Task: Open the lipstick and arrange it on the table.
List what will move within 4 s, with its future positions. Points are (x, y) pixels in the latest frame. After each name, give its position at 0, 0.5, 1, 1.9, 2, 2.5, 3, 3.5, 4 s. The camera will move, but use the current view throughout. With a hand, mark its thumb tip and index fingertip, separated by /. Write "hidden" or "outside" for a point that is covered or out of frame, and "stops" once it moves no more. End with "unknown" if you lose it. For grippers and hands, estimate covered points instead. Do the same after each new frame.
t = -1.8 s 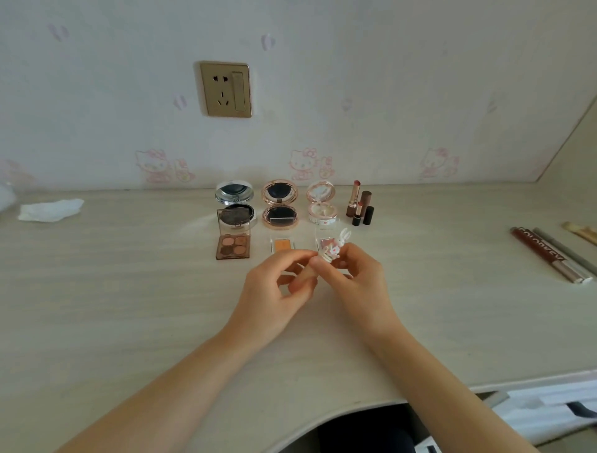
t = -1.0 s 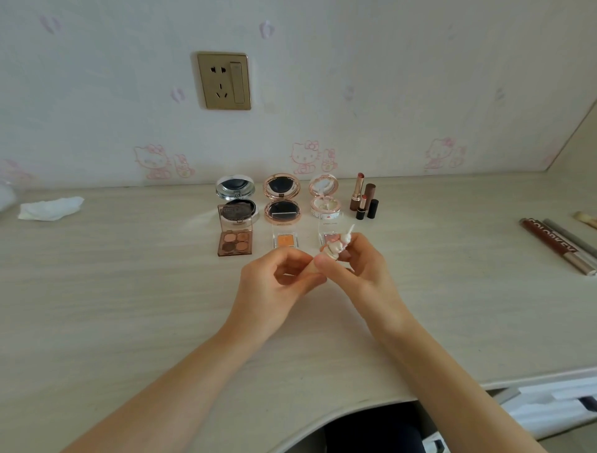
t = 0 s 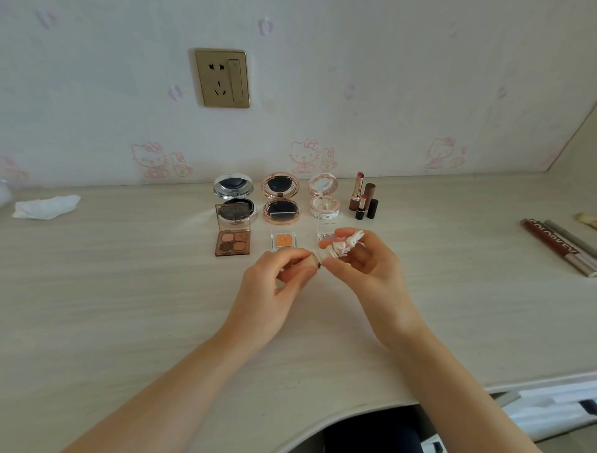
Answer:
pink lip gloss with white bunny cap: (318, 261) (320, 259) (319, 257) (355, 259) (366, 259) (390, 257) (369, 248) stops
left hand: (314, 269)/(316, 257) (311, 267)/(313, 255) (311, 264)/(315, 255) (345, 295)/(347, 265) (360, 300)/(368, 261) (399, 290)/(404, 264) (386, 275)/(381, 251) (384, 275)/(383, 252) (386, 276)/(382, 245)
right hand: (322, 257)/(332, 237) (321, 256)/(329, 247) (323, 260)/(333, 241) (370, 232)/(365, 226) (377, 229)/(371, 226) (383, 226)/(384, 225) (359, 223)/(363, 229) (355, 224)/(358, 228) (366, 223)/(370, 236)

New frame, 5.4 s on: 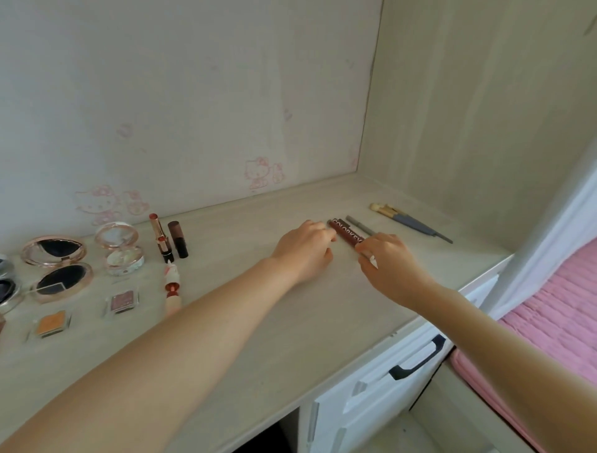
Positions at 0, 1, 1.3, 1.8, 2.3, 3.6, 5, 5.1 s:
Colorkey lip gloss with rose-gold cap: (349, 239) (345, 250) (321, 252) (237, 250) (62, 332) (2, 383) stops
left hand: (325, 244)/(335, 235) (325, 241)/(340, 234) (307, 250)/(308, 249) (226, 260)/(224, 248) (59, 346)/(45, 337) (8, 394)/outside outside (1, 399)/outside
right hand: (362, 255)/(357, 250) (351, 255)/(356, 253) (344, 251)/(342, 253) (275, 227)/(267, 256) (105, 282)/(109, 334) (40, 374)/(23, 346) (57, 363)/(32, 356) (46, 363)/(36, 345)

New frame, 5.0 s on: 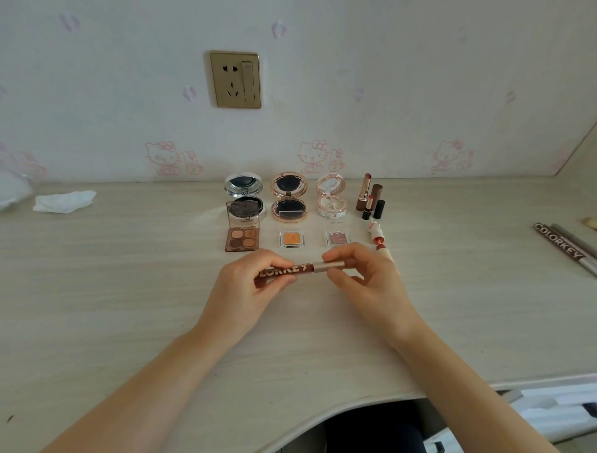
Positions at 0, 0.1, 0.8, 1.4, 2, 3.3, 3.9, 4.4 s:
Colorkey lip gloss with rose-gold cap: (303, 269) (303, 269) (302, 267) (312, 261) (394, 253) (402, 264) (406, 267) (405, 272)
left hand: (295, 279)/(293, 267) (295, 279)/(294, 266) (294, 276)/(292, 264) (282, 273)/(303, 256) (384, 285)/(404, 269) (433, 302)/(421, 277) (438, 302)/(429, 276) (470, 277)/(464, 267)
right hand: (328, 268)/(323, 258) (326, 266)/(324, 251) (331, 263)/(327, 249) (350, 253)/(349, 237) (426, 209)/(422, 199) (388, 224)/(384, 225) (412, 225)/(404, 219) (497, 255)/(486, 243)

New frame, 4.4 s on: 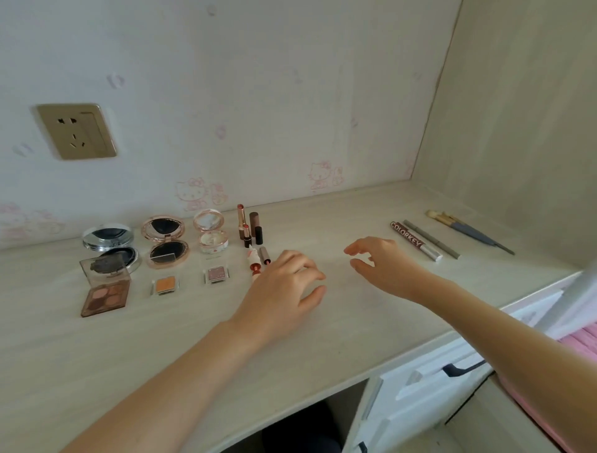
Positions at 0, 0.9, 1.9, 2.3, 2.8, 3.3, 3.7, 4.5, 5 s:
Colorkey lip gloss with silver cap: (415, 241) (419, 245) (380, 232) (325, 236) (222, 273) (162, 305) (165, 314) stops
left hand: (323, 286)/(321, 277) (396, 243)/(408, 224) (365, 231)/(369, 229) (309, 239)/(312, 232) (212, 281)/(208, 272) (151, 318)/(148, 304) (154, 325)/(149, 316) stops
right hand: (351, 259)/(344, 250) (433, 256)/(429, 247) (414, 231)/(405, 239) (347, 236)/(342, 237) (246, 269)/(239, 272) (183, 296)/(173, 298) (192, 302)/(184, 310) (192, 293)/(180, 297) (197, 305)/(186, 304)

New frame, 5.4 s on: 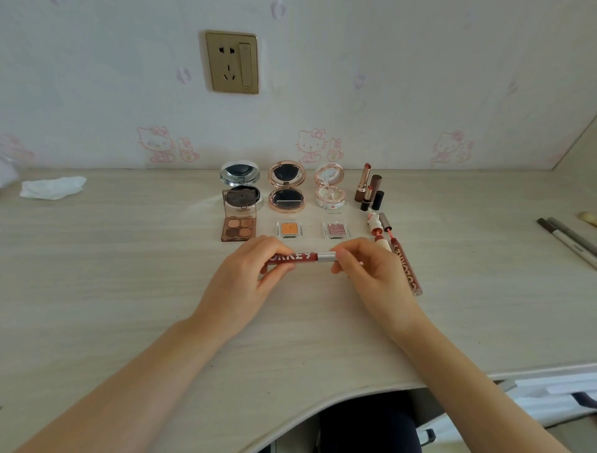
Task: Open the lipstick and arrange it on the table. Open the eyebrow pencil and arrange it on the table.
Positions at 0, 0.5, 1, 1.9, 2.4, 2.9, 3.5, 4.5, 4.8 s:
Colorkey lip gloss with silver cap: (306, 257) (308, 258) (309, 252) (402, 253) (429, 259) (410, 255) (415, 259) (423, 246) (423, 246)
left hand: (293, 266)/(291, 256) (294, 266)/(291, 256) (292, 263)/(292, 251) (418, 307)/(417, 271) (460, 307)/(452, 266) (445, 297)/(432, 272) (447, 298)/(435, 269) (512, 255)/(508, 245) (555, 238)/(549, 237)
right hand: (338, 251)/(330, 259) (337, 259)/(329, 254) (342, 245)/(332, 245) (429, 201)/(421, 200) (430, 207)/(418, 208) (403, 208)/(396, 212) (398, 210)/(391, 211) (563, 279)/(547, 265) outside

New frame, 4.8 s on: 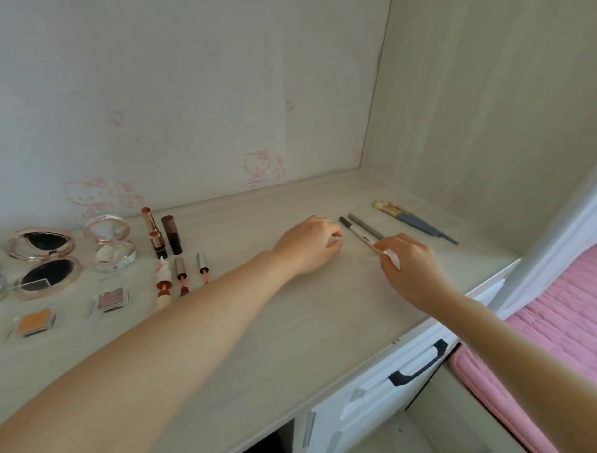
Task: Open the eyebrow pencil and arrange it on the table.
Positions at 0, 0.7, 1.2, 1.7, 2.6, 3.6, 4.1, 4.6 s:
gray eyebrow pencil: (370, 230) (374, 233) (354, 211) (254, 239) (58, 301) (42, 374) (45, 383) (23, 380)
left hand: (338, 238)/(339, 236) (357, 215)/(349, 208) (326, 189)/(322, 183) (217, 211)/(210, 204) (55, 294)/(76, 283) (45, 383)/(46, 370) (28, 392)/(44, 384) (22, 391)/(14, 387)
right hand: (384, 255)/(375, 246) (395, 240)/(392, 238) (377, 222)/(374, 220) (278, 255)/(272, 241) (87, 354)/(92, 343) (83, 362)/(78, 350) (79, 375)/(77, 361) (102, 359)/(90, 343)

